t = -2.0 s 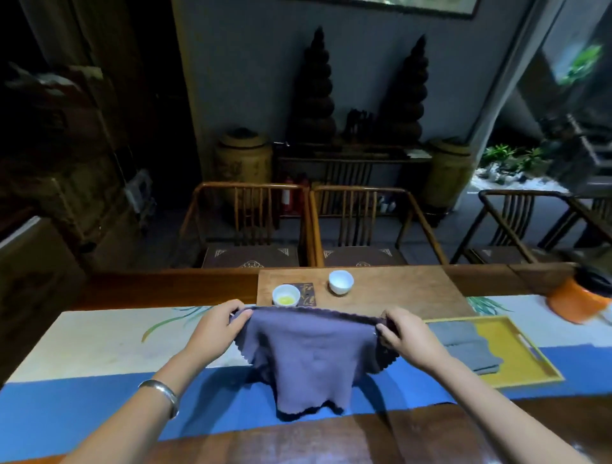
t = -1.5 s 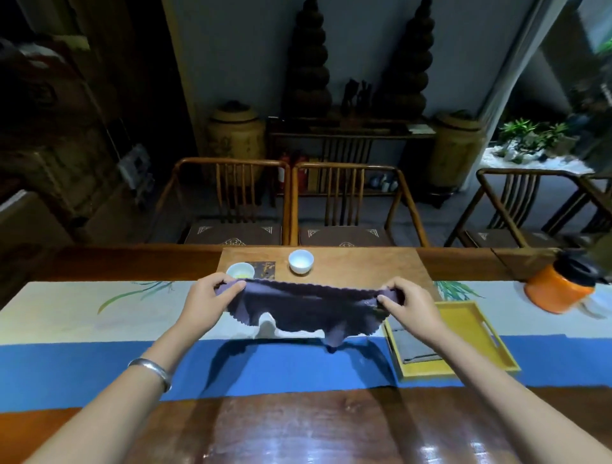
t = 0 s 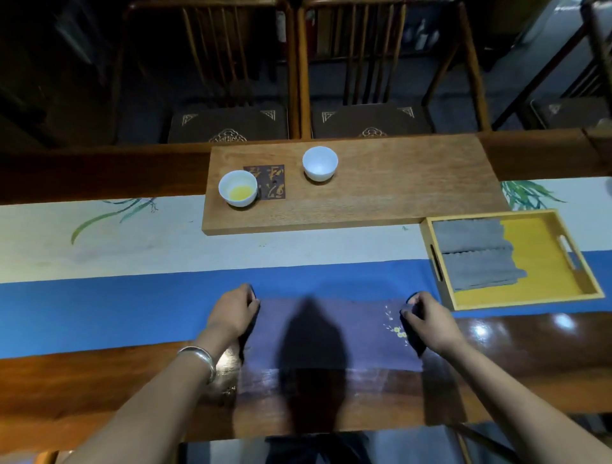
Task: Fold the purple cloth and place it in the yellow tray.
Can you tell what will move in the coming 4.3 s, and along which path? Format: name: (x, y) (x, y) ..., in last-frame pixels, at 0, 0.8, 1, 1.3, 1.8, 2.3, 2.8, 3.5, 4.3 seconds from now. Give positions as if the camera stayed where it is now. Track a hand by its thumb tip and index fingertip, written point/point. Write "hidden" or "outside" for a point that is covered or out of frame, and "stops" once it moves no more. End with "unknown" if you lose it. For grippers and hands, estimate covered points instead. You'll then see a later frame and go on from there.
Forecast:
dark purple cloth with flower print: (332, 334) (335, 340) (334, 356) (335, 362) (334, 346) (336, 349) (332, 359) (390, 351) (469, 342)
left hand: (254, 298)/(250, 304) (261, 357)/(261, 350) (255, 377)/(255, 378) (251, 360)/(249, 370) (255, 321)/(248, 335) (265, 340)/(259, 360) (284, 344)/(281, 337) (343, 336)/(334, 324) (453, 333)/(449, 322)
right hand: (405, 311)/(413, 310) (410, 374)/(405, 362) (418, 390)/(412, 379) (418, 370)/(424, 378) (412, 329)/(423, 342) (365, 362)/(364, 359) (340, 354)/(336, 354) (417, 347)/(432, 363) (480, 344)/(463, 354)

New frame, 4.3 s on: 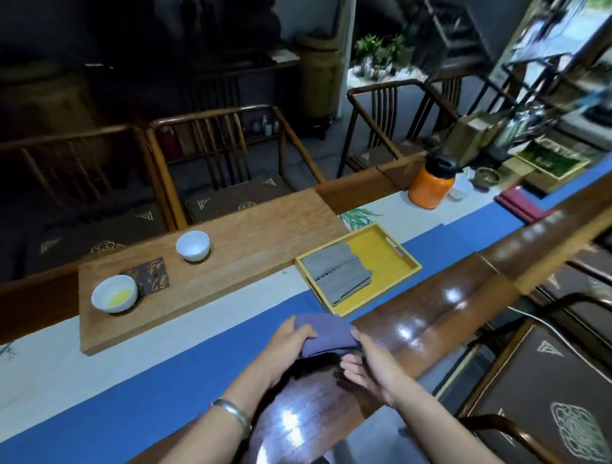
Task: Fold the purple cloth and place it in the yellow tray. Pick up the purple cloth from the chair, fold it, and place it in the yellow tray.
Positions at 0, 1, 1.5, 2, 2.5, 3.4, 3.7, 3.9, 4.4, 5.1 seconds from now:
dark purple cloth with flower print: (327, 333) (363, 246) (361, 248) (358, 250) (370, 240) stops
left hand: (317, 332)/(319, 327) (347, 243)/(348, 245) (347, 241)/(344, 247) (343, 240)/(338, 246) (291, 257)/(286, 265) unknown
right hand: (349, 334)/(345, 348) (386, 230)/(385, 220) (379, 226)/(381, 221) (380, 230)/(385, 226) (343, 231)/(341, 225) outside unknown

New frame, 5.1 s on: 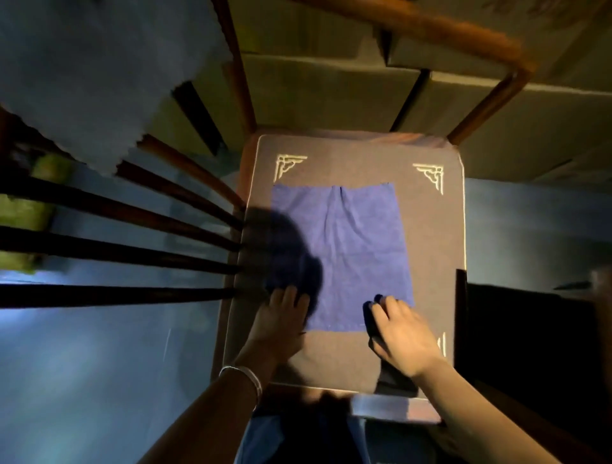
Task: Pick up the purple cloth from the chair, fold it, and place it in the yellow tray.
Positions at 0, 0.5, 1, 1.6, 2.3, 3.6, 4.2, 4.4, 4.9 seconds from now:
bright purple embossed cloth: (339, 258) (340, 250) (512, 303) hidden hidden hidden hidden outside outside
left hand: (301, 329)/(303, 296) (298, 308)/(295, 292) (457, 160)/(431, 171) unknown
right hand: (377, 340)/(375, 311) (409, 342)/(400, 316) outside unknown

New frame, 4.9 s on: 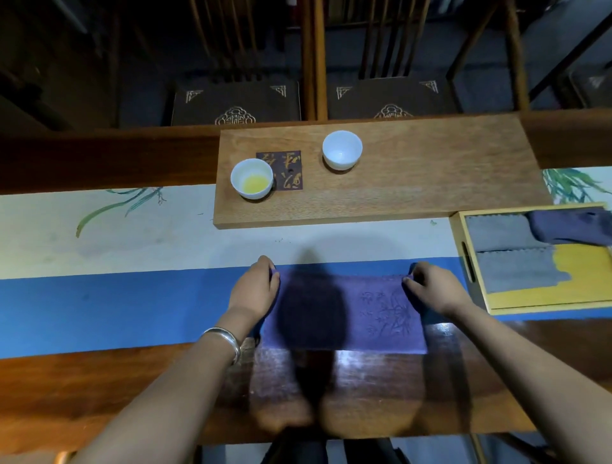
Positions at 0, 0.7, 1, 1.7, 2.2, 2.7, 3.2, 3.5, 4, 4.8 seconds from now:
bright purple embossed cloth: (342, 313) (345, 313) (344, 313) (352, 360) (350, 342) (347, 346) (350, 344) (400, 361) (408, 353) (536, 335)
left hand: (274, 270)/(269, 275) (269, 334)/(266, 328) (278, 353)/(273, 332) (263, 375)/(266, 375) (271, 318)/(270, 323) (253, 338)/(252, 347) (290, 334)/(287, 323) (361, 341)/(360, 332) (362, 342)/(367, 333) (535, 337)/(533, 331)
right hand: (405, 279)/(415, 285) (415, 361)/(423, 336) (419, 351)/(418, 336) (438, 395)/(448, 401) (430, 337)/(441, 345) (403, 364)/(408, 360) (360, 354)/(355, 339) (373, 343)/(372, 357) (445, 369)/(456, 385) (557, 347)/(524, 334)

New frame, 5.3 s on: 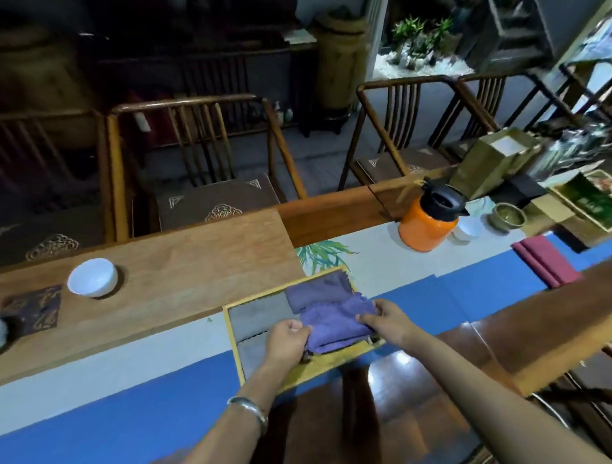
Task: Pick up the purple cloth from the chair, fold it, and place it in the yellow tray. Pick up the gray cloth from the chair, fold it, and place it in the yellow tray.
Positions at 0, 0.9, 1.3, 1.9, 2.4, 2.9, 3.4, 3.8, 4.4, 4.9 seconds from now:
bright purple embossed cloth: (338, 323) (333, 322) (331, 324) (324, 324) hidden hidden hidden hidden hidden hidden
left hand: (308, 329)/(304, 341) (312, 321)/(307, 317) (316, 330)/(316, 324) (273, 343)/(274, 330) outside unknown
right hand: (358, 318)/(366, 320) (360, 314)/(361, 310) (364, 342)/(355, 328) (342, 318)/(341, 314) outside unknown

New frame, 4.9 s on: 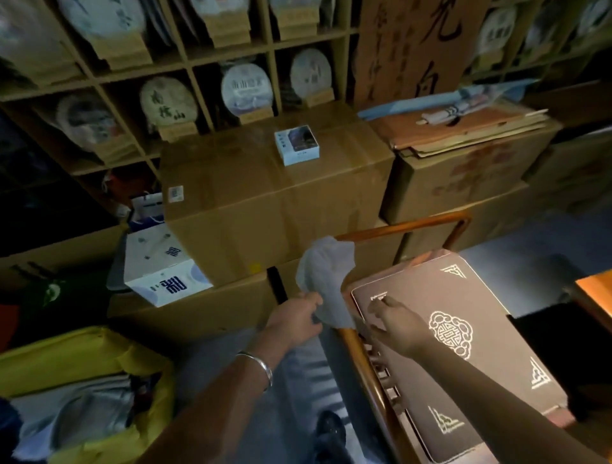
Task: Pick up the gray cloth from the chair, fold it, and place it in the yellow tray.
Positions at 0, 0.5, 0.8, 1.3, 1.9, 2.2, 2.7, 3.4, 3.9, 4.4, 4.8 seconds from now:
gray cloth: (326, 276) (326, 279) (325, 272) (362, 293) outside outside hidden hidden hidden hidden outside
left hand: (321, 323)/(320, 302) (334, 324)/(327, 309) (332, 300)/(330, 296) (351, 265)/(348, 268) outside/(602, 436) outside unknown
right hand: (365, 322)/(368, 308) (350, 320)/(347, 314) (348, 307)/(346, 305) (391, 308)/(398, 299) outside unknown

